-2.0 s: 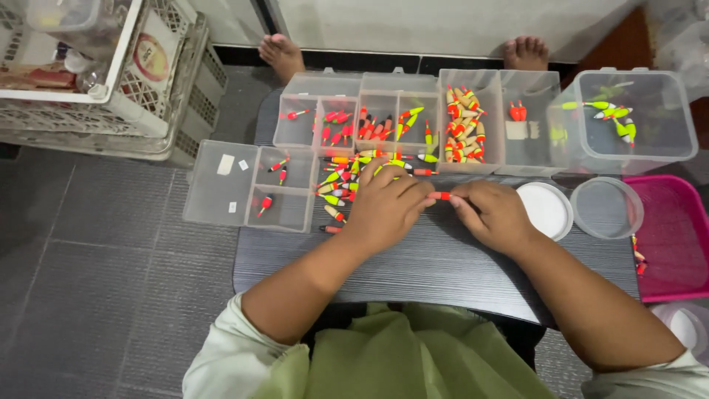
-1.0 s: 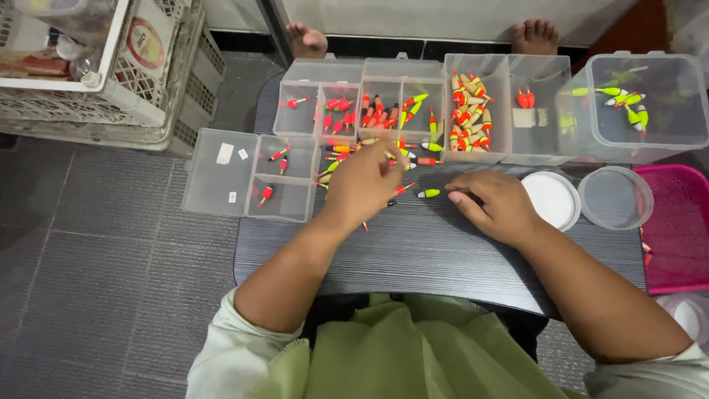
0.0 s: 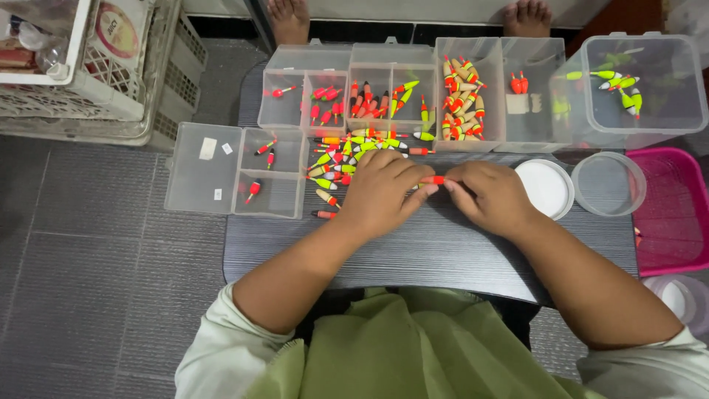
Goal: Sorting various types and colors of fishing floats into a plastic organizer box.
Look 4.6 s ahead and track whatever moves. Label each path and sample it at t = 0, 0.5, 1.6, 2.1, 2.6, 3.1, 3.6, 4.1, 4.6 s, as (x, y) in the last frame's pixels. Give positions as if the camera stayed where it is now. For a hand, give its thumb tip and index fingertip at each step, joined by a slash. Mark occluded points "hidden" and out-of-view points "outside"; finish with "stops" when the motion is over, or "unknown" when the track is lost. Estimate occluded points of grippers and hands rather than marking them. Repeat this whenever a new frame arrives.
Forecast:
pink and black float with orange band: (435, 180) (437, 181) (436, 181) (437, 179) (438, 180) (439, 178) (438, 175) (437, 176) (363, 114)
left hand: (433, 188)/(431, 173) (435, 188)/(433, 171) (431, 185)/(430, 170) (429, 183)/(429, 170) (430, 182)/(427, 169) (429, 181)/(428, 169) (423, 173)/(420, 164) (427, 179)/(422, 167) (352, 121)/(372, 121)
right hand: (450, 183)/(446, 178) (451, 181)/(446, 180) (453, 181)/(444, 177) (454, 179)/(446, 175) (453, 182)/(448, 177) (455, 181)/(448, 175) (456, 177)/(450, 174) (453, 179)/(450, 174) (458, 175)/(449, 163)

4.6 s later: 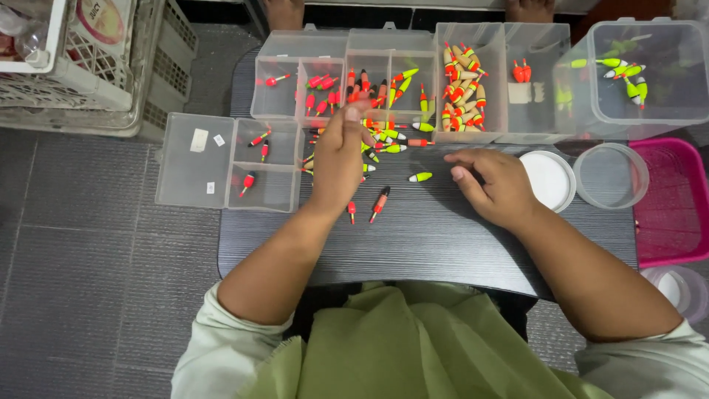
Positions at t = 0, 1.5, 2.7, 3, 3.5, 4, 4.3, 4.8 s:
left hand: (351, 112)/(372, 111) (423, 171)/(427, 163) stops
right hand: (458, 168)/(450, 155) (443, 175)/(450, 167) stops

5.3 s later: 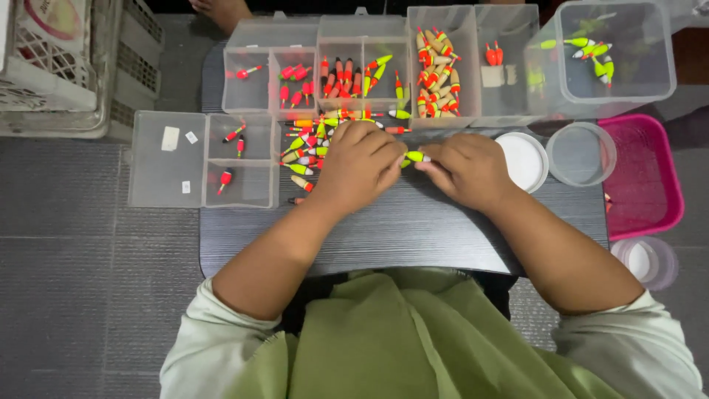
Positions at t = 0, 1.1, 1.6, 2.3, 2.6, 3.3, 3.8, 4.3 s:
neon yellow float with white end: (417, 156) (525, 84) hidden hidden hidden hidden hidden hidden
pink and black float with orange band: (395, 130) (395, 130) (397, 135) (416, 151) stops
left hand: (403, 155)/(401, 151) (390, 142)/(392, 120) (392, 135)/(388, 127) (415, 155)/(411, 140) (414, 153)/(410, 145) (415, 156)/(411, 139) (414, 152)/(410, 137) (413, 150)/(407, 140)
right hand: (420, 163)/(424, 148) (523, 102)/(533, 92) (471, 126)/(475, 119) (430, 155)/(436, 152) (432, 156)/(434, 152) (431, 153)/(440, 158) stops

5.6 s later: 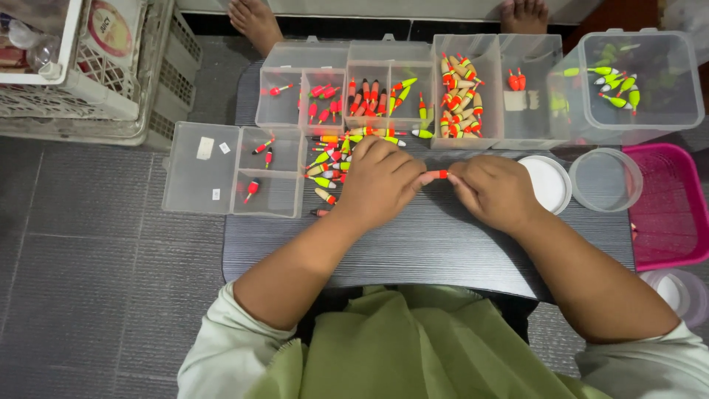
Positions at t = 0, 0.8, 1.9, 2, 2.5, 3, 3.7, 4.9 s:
pink and black float with orange band: (439, 174) (366, 118) hidden hidden hidden hidden hidden hidden
left hand: (434, 176)/(423, 167) (353, 125)/(375, 121) (432, 182)/(430, 170) (434, 185)/(432, 171) (434, 185)/(428, 172) (431, 184)/(427, 172) (433, 185)/(432, 169) (433, 184)/(431, 159)
right hand: (453, 177)/(454, 173) (450, 179)/(446, 173) (442, 183)/(447, 174) (441, 186)/(445, 179) (445, 185)/(448, 186) (449, 184)/(442, 181) (447, 183)/(444, 179) (455, 177)/(452, 175)

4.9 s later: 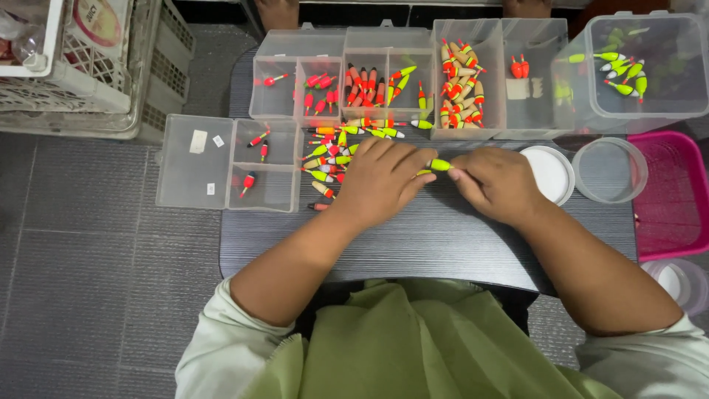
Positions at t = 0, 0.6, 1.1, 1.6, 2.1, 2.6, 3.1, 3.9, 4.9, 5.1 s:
neon yellow float with red tip: (440, 165) (632, 54) hidden hidden hidden hidden hidden hidden hidden hidden
small slim red float: hidden (397, 171) (415, 175) (434, 179) (436, 177) (437, 180) (437, 180) hidden (278, 163) (278, 163)
neon yellow float with white end: hidden hidden hidden hidden hidden hidden hidden hidden (397, 162) (425, 181)
left hand: (434, 175)/(431, 150) (389, 181)/(388, 159) (433, 178)/(428, 171) (434, 179)/(429, 172) (435, 177)/(431, 171) (436, 180)/(432, 173) (436, 182)/(434, 174) (356, 160)/(360, 154) (395, 163)/(395, 154) (424, 182)/(425, 168)
right hand: (456, 168)/(453, 165) (567, 100)/(572, 109) (441, 181)/(440, 172) (440, 183)/(450, 180) (446, 180)/(445, 177) (445, 182)/(447, 179) (444, 182)/(446, 179) (444, 178)/(442, 171) (443, 180)/(440, 165) (438, 192)/(440, 171)

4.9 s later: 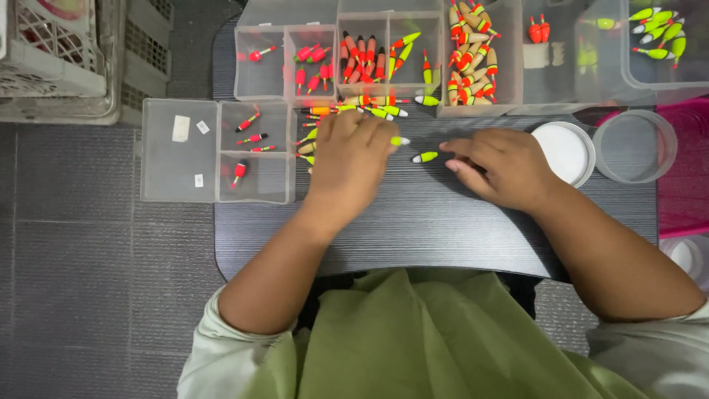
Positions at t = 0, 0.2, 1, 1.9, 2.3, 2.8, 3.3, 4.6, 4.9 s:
neon yellow float with white end: (398, 141) (429, 165) (442, 166) (440, 167) (438, 169) (439, 171) (441, 173) hidden hidden
neon yellow float with red tip: hidden (352, 130) (352, 130) (352, 130) (352, 130) (352, 130) (352, 130) (363, 127) (385, 133)
left hand: (395, 143)/(395, 132) (428, 167)/(429, 150) (429, 164)/(429, 159) (427, 167)/(421, 161) (427, 168)/(419, 163) (426, 171)/(421, 165) (427, 173)/(423, 168) (353, 145)/(350, 131) (378, 143)/(375, 122)
right hand: (449, 162)/(446, 144) (443, 174)/(446, 150) (443, 170)/(448, 156) (443, 173)/(446, 155) (441, 176)/(444, 156) (442, 178)/(445, 159) (441, 179)/(447, 164) (639, 59)/(701, 28) (508, 120)/(536, 79)

